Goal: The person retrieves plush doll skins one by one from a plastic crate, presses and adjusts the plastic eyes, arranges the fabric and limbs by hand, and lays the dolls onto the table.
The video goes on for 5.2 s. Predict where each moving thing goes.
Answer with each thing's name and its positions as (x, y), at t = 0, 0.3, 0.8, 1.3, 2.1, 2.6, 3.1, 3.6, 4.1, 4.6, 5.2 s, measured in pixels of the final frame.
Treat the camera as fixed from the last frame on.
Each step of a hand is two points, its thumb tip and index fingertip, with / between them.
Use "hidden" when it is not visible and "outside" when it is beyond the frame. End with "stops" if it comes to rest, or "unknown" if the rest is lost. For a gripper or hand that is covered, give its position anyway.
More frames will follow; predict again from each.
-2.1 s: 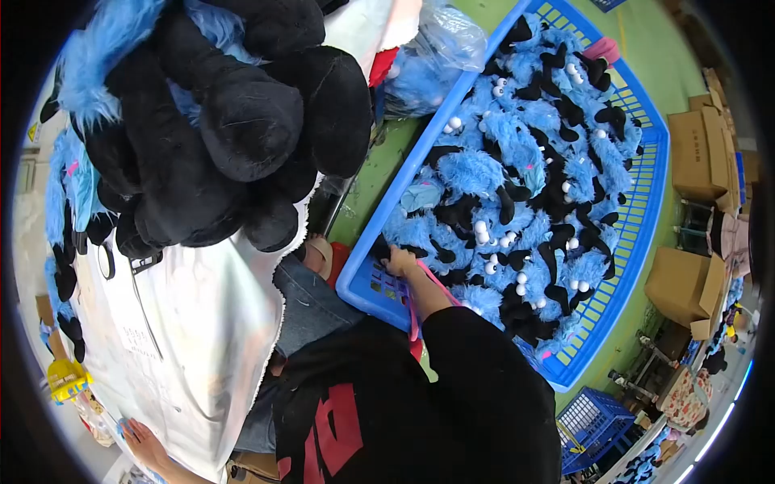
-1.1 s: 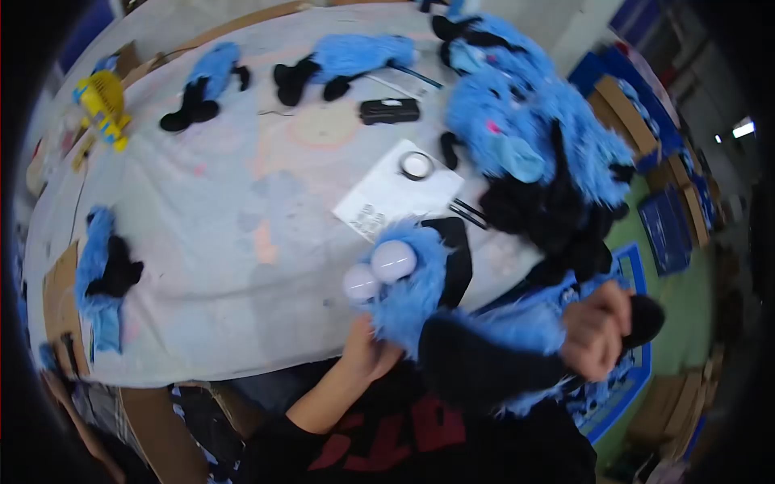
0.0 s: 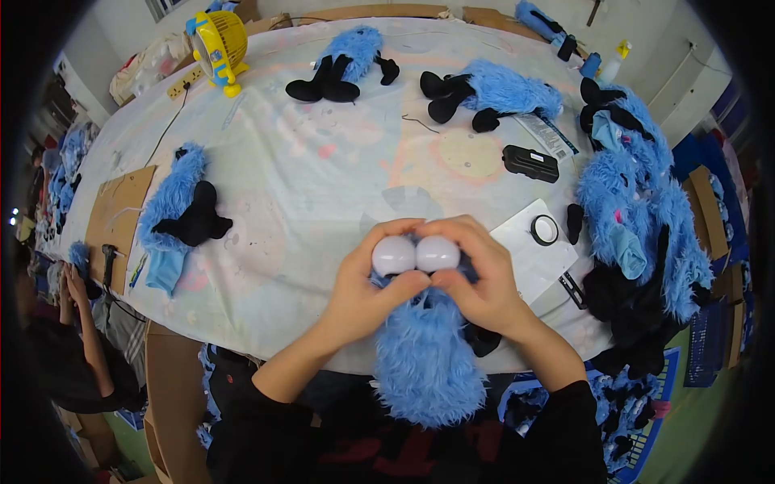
blue furry plush doll skin with black limbs: (426, 339) (435, 318) (435, 311) (431, 314) (415, 302) (423, 301) (423, 304) (422, 300) (420, 300) (419, 302) (348, 262)
left hand: (431, 287)/(423, 237) (427, 292)/(426, 273) (416, 272)/(418, 262) (413, 271)/(419, 255) (398, 264)/(373, 238) (423, 270)/(410, 242) (429, 272)/(416, 229) (422, 265)/(412, 261) (404, 263)/(404, 266) (399, 261)/(406, 262) (269, 219)/(292, 205)
right hand: (433, 270)/(431, 224) (447, 253)/(444, 221) (434, 274)/(446, 254) (448, 270)/(448, 253) (422, 268)/(417, 244) (432, 260)/(424, 230) (438, 245)/(431, 220) (435, 242)/(454, 198) (426, 243)/(438, 200) (425, 241)/(427, 205) (426, 281)/(414, 273)

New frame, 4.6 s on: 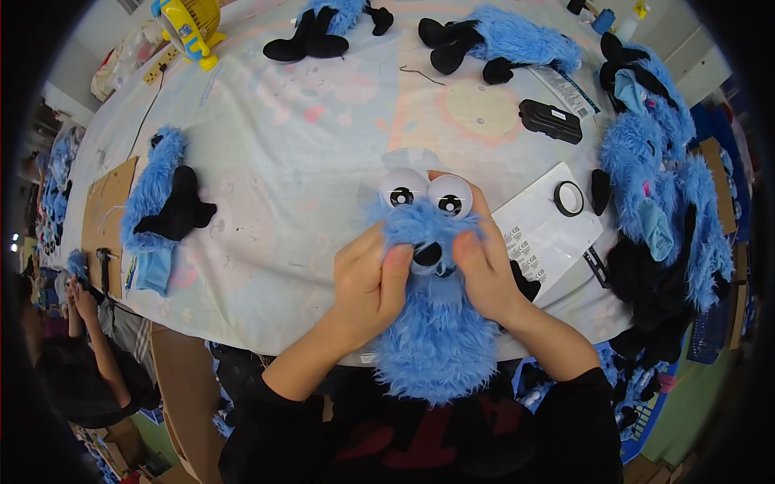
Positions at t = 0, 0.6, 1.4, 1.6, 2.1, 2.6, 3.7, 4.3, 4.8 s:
blue furry plush doll skin with black limbs: (434, 300) (345, 250) (355, 232) (416, 214) (446, 209) (421, 223) (407, 205) (411, 240) (406, 243)
left hand: (407, 250)/(415, 251) (248, 206)/(273, 185) (242, 192)/(272, 177) (395, 233)/(426, 203) (358, 293)/(365, 298) (400, 320)/(406, 303) (371, 297)/(366, 262) (390, 319)/(393, 295) (378, 365)/(380, 352)
right hand: (438, 225)/(439, 176) (440, 270)/(424, 259) (443, 271)/(437, 221) (423, 234)/(431, 184) (479, 211)/(486, 165) (445, 198)/(438, 178) (429, 319)/(393, 286) (445, 219)/(440, 168) (430, 158)/(429, 125)

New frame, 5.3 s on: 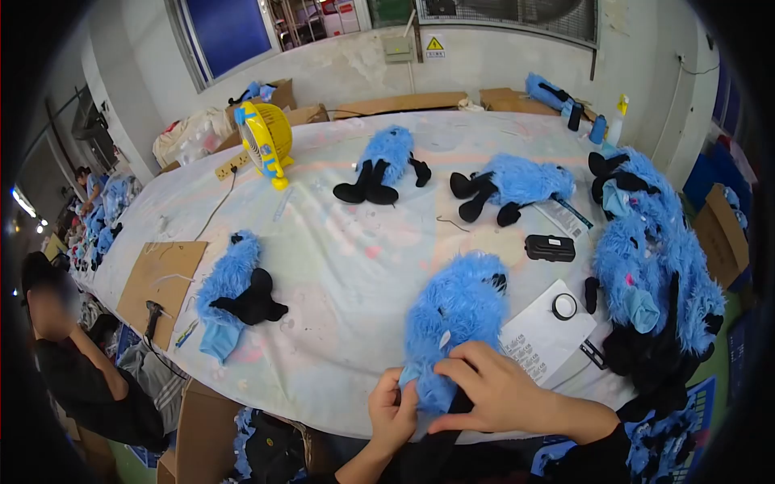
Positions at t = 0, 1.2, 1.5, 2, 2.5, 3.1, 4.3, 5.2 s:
blue furry plush doll skin with black limbs: (455, 324) (434, 320) (433, 320) (437, 321) (435, 320) (431, 319) (427, 320) (210, 299)
left hand: (417, 384)/(420, 375) (350, 351)/(360, 346) (361, 361)/(369, 351) (455, 420)/(442, 409) (448, 391)/(444, 376) (399, 391)/(394, 377) (348, 408)/(343, 383) (200, 306)/(181, 286)
right hand: (444, 412)/(439, 385) (478, 326)/(471, 322) (460, 350)/(460, 340) (466, 333)/(464, 330) (464, 332)/(467, 331) (442, 385)/(450, 384) (425, 401)/(432, 399) (559, 460)/(550, 462)

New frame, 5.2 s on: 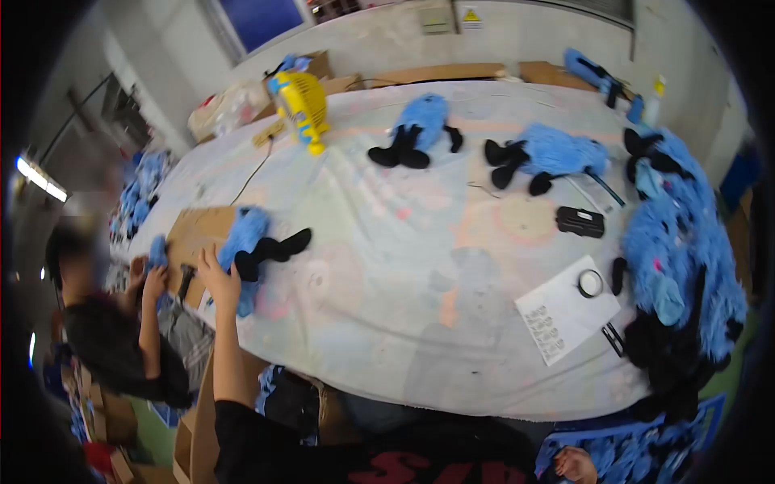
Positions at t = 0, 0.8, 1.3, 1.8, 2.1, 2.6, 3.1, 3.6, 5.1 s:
blue furry plush doll skin with black limbs: hidden hidden hidden hidden hidden (607, 468) (444, 362) (452, 355) (470, 357)
left hand: (231, 264)/(213, 245) (408, 299)/(406, 280) (403, 299)/(406, 281) (429, 305)/(433, 286) (468, 312)/(474, 293) (570, 394)/(605, 422) (446, 323)/(459, 318) (446, 317)/(444, 296) (463, 320)/(464, 328)
right hand: (565, 450)/(557, 451) (534, 440)/(546, 441) (555, 471)/(564, 476) (581, 478)/(578, 479) outside (569, 449)/(562, 454) (484, 479)/(478, 481) (475, 319)/(479, 275) (480, 323)/(497, 308)

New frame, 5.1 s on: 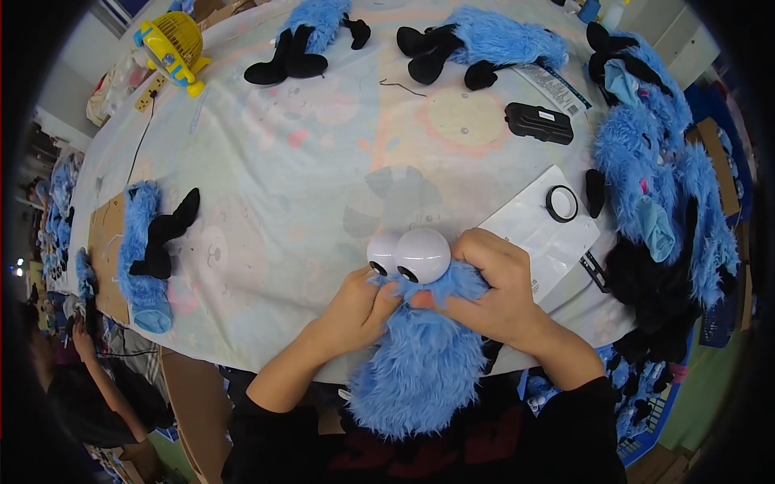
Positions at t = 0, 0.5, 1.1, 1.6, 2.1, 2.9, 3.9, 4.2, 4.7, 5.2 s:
blue furry plush doll skin with black limbs: (420, 342) (415, 346) (398, 339) (405, 327) (410, 326) (403, 335) (410, 342) (414, 342) (418, 354) (417, 348)
left hand: (400, 287)/(403, 292) (402, 293)/(417, 264) (394, 297)/(373, 256) (409, 290)/(406, 250) (417, 281)/(412, 219) (376, 265)/(371, 261) (420, 293)/(387, 296) (416, 289)/(395, 302) (426, 318)/(404, 332) (418, 311)/(401, 314)
right hand: (426, 295)/(449, 270) (441, 287)/(440, 282) (413, 295)/(407, 251) (423, 259)/(429, 214) (438, 237)/(427, 210) (421, 246)/(426, 186) (416, 272)/(412, 254) (426, 255)/(425, 238) (412, 253)/(408, 240) (454, 290)/(451, 261)

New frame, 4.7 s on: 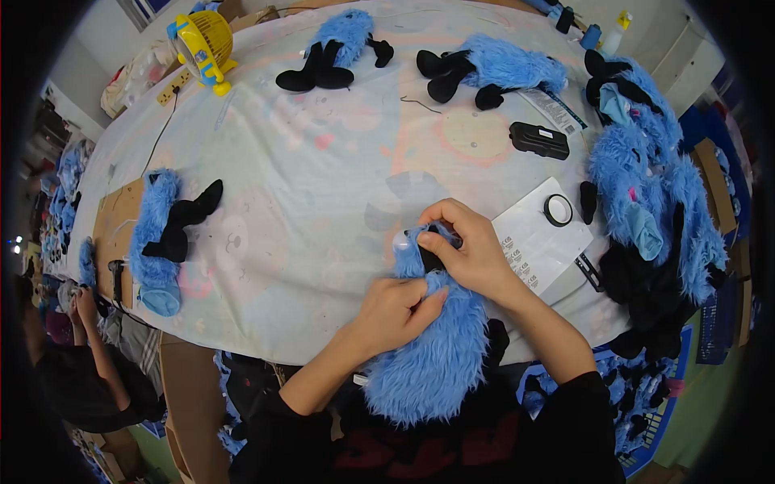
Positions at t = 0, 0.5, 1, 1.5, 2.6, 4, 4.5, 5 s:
blue furry plush doll skin with black limbs: (431, 333) (431, 326) (413, 339) (421, 344) (423, 407) (384, 264) (326, 238) (435, 215)
left hand: (439, 301)/(418, 314) (431, 294)/(416, 296) (399, 302)/(401, 309) (434, 303)/(413, 305) (447, 390)/(423, 377) (339, 220)/(327, 184) (275, 208)/(264, 177) (356, 283)/(363, 268)
right hand: (429, 240)/(427, 228) (466, 272)/(464, 246) (462, 303)/(462, 274) (456, 300)/(469, 288) (462, 385)/(482, 361) (437, 247)/(421, 248) (466, 268)/(451, 248) (446, 233)/(447, 192)

